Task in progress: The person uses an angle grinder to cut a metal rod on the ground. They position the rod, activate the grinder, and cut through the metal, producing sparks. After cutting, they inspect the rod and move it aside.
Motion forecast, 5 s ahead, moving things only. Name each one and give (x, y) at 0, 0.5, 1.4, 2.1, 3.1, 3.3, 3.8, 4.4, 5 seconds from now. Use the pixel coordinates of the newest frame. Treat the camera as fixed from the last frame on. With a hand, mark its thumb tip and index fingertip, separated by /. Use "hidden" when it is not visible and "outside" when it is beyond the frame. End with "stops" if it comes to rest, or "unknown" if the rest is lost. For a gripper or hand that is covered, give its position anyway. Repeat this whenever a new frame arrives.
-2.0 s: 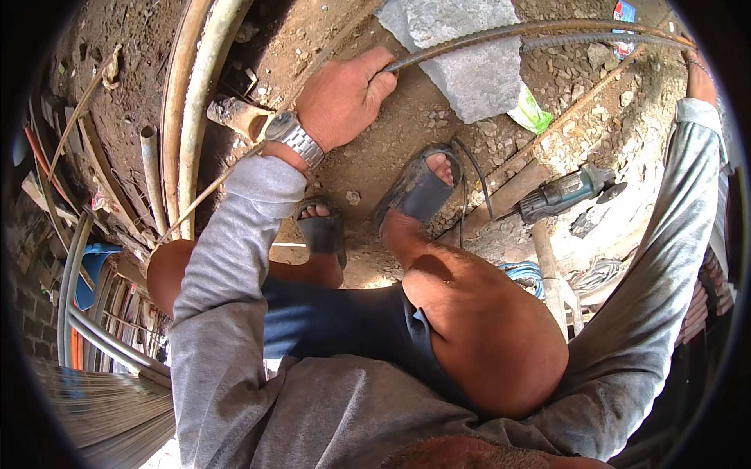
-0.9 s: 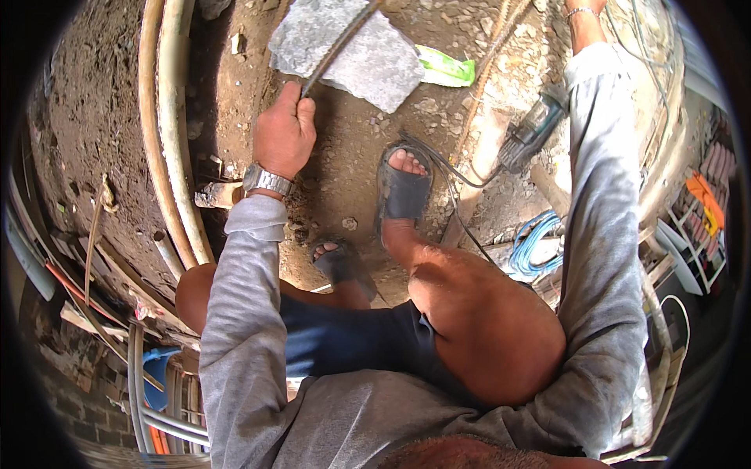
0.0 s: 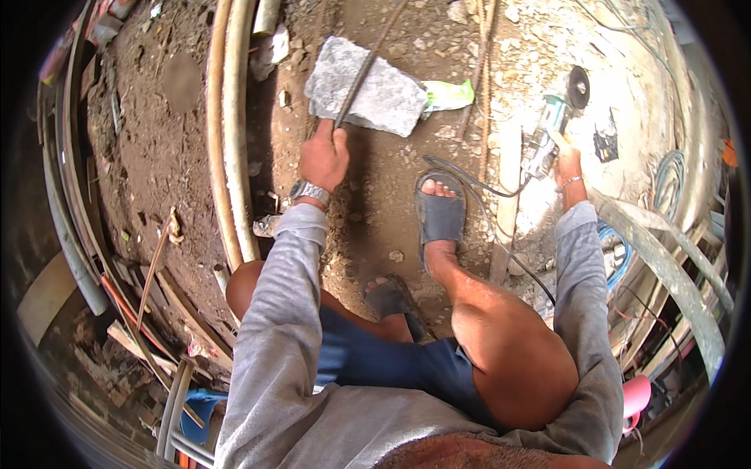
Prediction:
long ribbed steel rod: (359, 77) (357, 100) (357, 100) (357, 100) (357, 100) (357, 100) (357, 100) (361, 89) (359, 94)
teal corded angle grinder: (553, 122) (550, 116) (389, 96) (434, 113) (410, 115) (416, 113) (434, 115) (524, 38) (467, 35)
left hand: (339, 131)/(334, 122) (354, 143)/(336, 121) (439, 163)/(435, 147) (481, 188)/(440, 149) (452, 160)/(458, 165) (431, 138)/(454, 160) (430, 144)/(470, 160) (350, 149)/(334, 132) (326, 161)/(321, 168)
right hand: (552, 130)/(552, 127) (552, 128)/(548, 122) (397, 86)/(389, 105) (446, 116)/(435, 119) (451, 116)/(411, 132) (448, 122)/(411, 132) (445, 144)/(422, 131) (526, 83)/(530, 18) (491, 73)/(470, 2)

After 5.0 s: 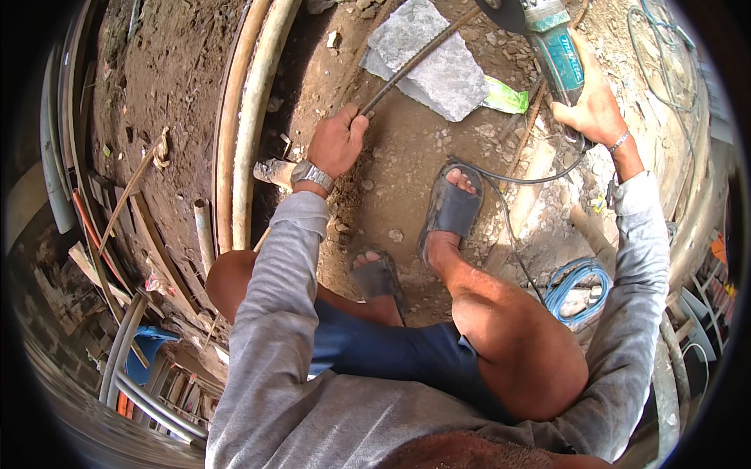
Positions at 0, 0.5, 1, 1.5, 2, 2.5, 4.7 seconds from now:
teal corded angle grinder: (557, 56) (541, 48) (541, 45) (538, 40) (541, 38) (542, 37) (546, 43)
left hand: (363, 117)/(354, 123) (372, 112)/(362, 112) (375, 109)/(363, 115) (372, 104)/(367, 115) (380, 107)/(373, 114) (383, 111)/(369, 113) (386, 115)/(374, 118)
right hand: (562, 98)/(572, 30) (551, 92)/(551, 18) (549, 88)/(550, 16) (548, 86)/(547, 15) (549, 85)/(548, 15) (551, 85)/(548, 15) (561, 88)/(553, 18)

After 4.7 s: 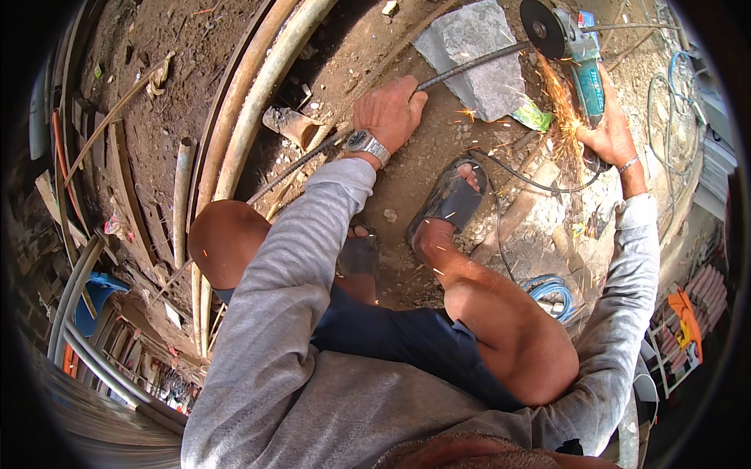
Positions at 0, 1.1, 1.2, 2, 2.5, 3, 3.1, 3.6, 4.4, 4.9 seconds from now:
teal corded angle grinder: (586, 82) (591, 89) (591, 89) (594, 96) stops
right hand: (585, 123)/(599, 65) (596, 132)/(605, 65) (596, 132)/(605, 66) (596, 140)/(606, 74) stops

